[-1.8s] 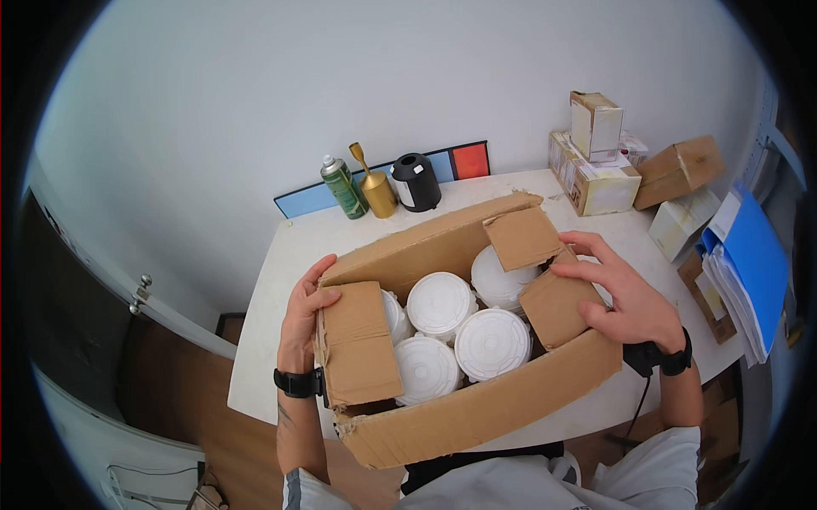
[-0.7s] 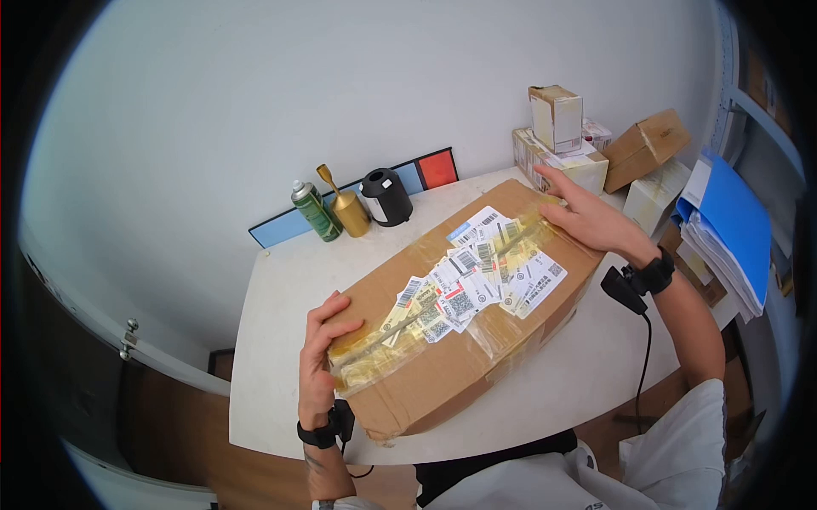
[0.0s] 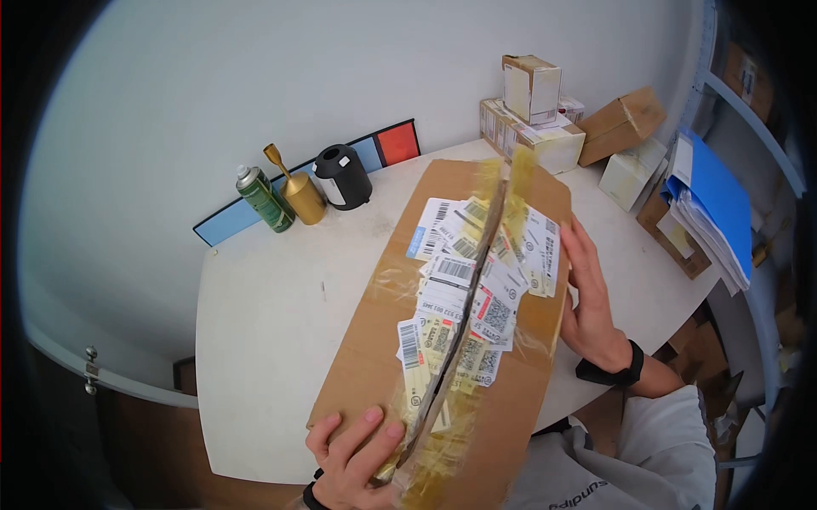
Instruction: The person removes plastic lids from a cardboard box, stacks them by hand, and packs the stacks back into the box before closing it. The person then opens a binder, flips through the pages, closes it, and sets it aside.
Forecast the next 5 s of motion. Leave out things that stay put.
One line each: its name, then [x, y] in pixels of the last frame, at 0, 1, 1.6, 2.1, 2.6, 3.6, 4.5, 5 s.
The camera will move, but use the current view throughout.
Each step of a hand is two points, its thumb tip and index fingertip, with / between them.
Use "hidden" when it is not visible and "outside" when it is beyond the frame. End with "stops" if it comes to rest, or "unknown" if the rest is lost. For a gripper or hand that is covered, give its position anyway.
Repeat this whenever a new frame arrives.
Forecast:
large cardboard box with shipping labels: [449, 331] [241, 339] [199, 343] stops
blue binder with papers: [709, 207] [709, 207] [703, 221] [501, 297] [473, 296] [420, 304] [427, 303] [434, 297]
left hand: [412, 461]/[385, 423] [247, 405]/[201, 388] [448, 427]/[435, 386] [488, 411]/[448, 341] [423, 392]/[385, 363] [459, 375]/[407, 325] [463, 370]/[450, 370] [382, 399]/[373, 415]
right hand: [562, 281]/[557, 232] [779, 266]/[772, 266] [740, 266]/[729, 252] [579, 333]/[559, 302] [534, 237]/[536, 218] [508, 237]/[507, 189] [525, 203]/[522, 229] [530, 239]/[517, 234]

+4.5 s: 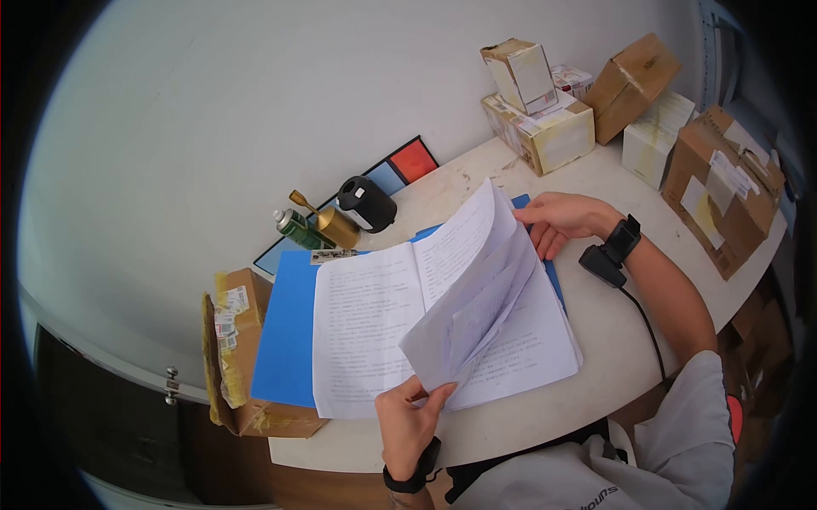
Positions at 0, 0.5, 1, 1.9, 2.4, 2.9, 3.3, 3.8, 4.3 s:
left hand: [445, 382]/[437, 381] [376, 402]/[370, 415] [371, 390]/[332, 372] [442, 386]/[432, 361] [462, 400]/[449, 373] [390, 391]/[350, 367] [496, 386]/[473, 347] [375, 395]/[331, 377] [391, 383]/[360, 355]
right hand: [514, 209]/[523, 234] [524, 246]/[518, 240] [530, 264]/[505, 254] [508, 240]/[505, 250] [512, 278]/[493, 268] [519, 280]/[505, 270] [522, 308]/[514, 292] [532, 324]/[512, 304] [534, 324]/[514, 303]

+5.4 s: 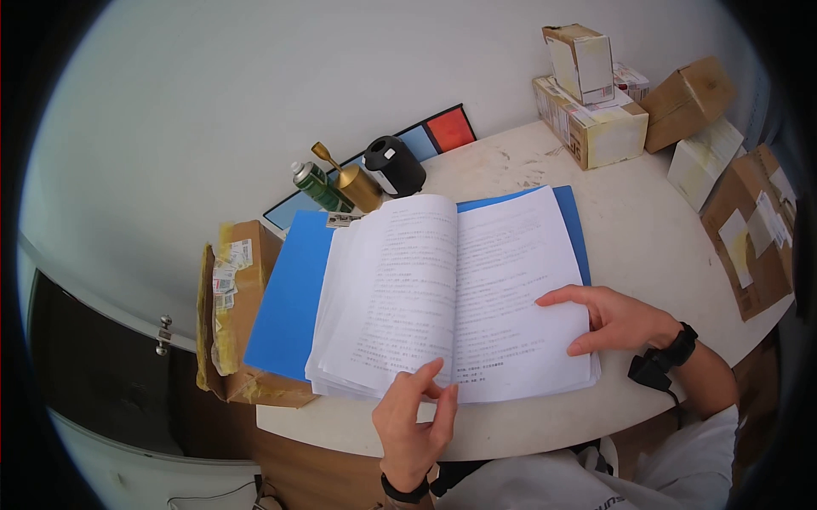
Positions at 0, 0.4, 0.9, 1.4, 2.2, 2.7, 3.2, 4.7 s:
left hand: [447, 390]/[424, 353] [473, 378]/[465, 344] [427, 386]/[379, 353] [386, 372]/[334, 346] [387, 374]/[334, 348] [390, 371]/[350, 337] [487, 410]/[481, 354] [459, 382]/[463, 343]
right hand: [571, 357]/[538, 300] [562, 331]/[557, 254] [567, 353]/[546, 271] [577, 342]/[561, 254] [575, 334]/[572, 244] [586, 284]/[586, 229] [589, 301]/[579, 284] [560, 346]/[548, 306]

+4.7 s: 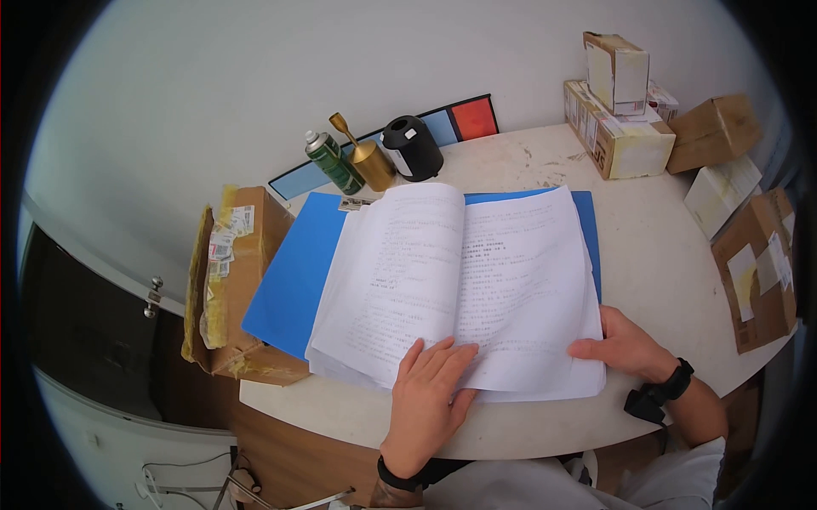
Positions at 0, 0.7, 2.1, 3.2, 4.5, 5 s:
left hand: [461, 381]/[471, 340] [499, 401]/[492, 349] [488, 402]/[469, 349] [417, 370]/[398, 322] [487, 392]/[481, 345] [391, 364]/[349, 324]
right hand: [568, 354]/[558, 312] [568, 358]/[557, 310] [566, 356]/[557, 305] [576, 370]/[557, 314] [565, 363]/[555, 311] [579, 370]/[555, 324]

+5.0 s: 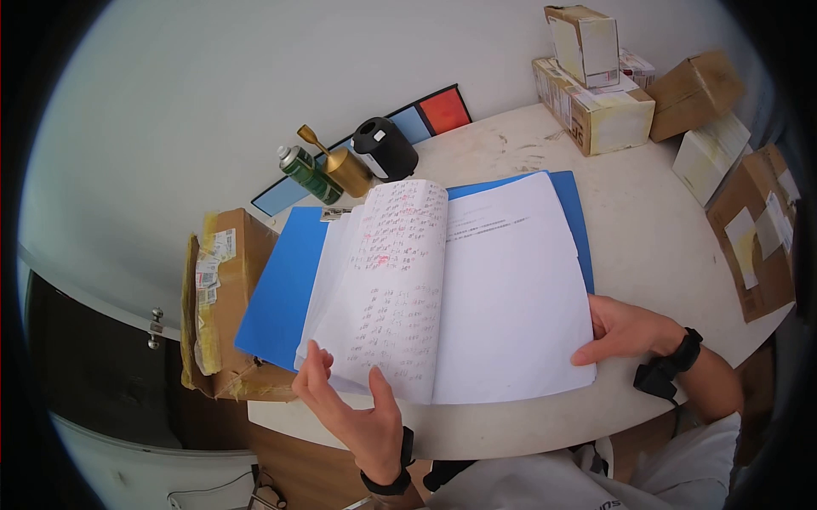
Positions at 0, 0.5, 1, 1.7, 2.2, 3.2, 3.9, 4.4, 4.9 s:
left hand: [378, 374]/[327, 340] [392, 373]/[361, 332] [498, 402]/[494, 351] [473, 394]/[462, 352] [352, 368]/[306, 342] [397, 362]/[390, 357] [365, 366]/[364, 375] [430, 368]/[419, 364] [394, 370]/[395, 373]
right hand: [573, 362]/[545, 315] [573, 362]/[546, 311] [556, 356]/[544, 306] [559, 360]/[542, 308] [567, 356]/[566, 270] [574, 313]/[574, 265] [602, 265]/[556, 308] [592, 302]/[565, 274] [578, 310]/[555, 317]

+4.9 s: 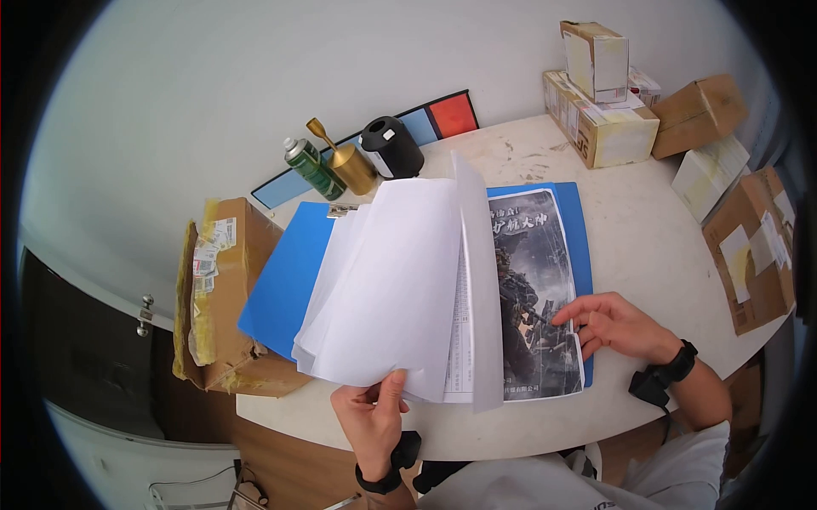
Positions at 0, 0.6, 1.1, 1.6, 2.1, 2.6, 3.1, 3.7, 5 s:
left hand: [398, 367]/[398, 371] [319, 357]/[323, 359] [443, 376]/[434, 351] [488, 403]/[486, 357] [483, 411]/[472, 355] [469, 406]/[467, 356] [409, 367]/[406, 355] [341, 355]/[358, 359] [478, 386]/[478, 357]
right hand: [581, 315]/[556, 322] [574, 328]/[555, 321] [587, 388]/[537, 335] [596, 289]/[589, 262] [562, 359]/[538, 342] [562, 344]/[550, 328] [569, 333]/[557, 300] [571, 325]/[548, 339] [562, 347]/[547, 346]

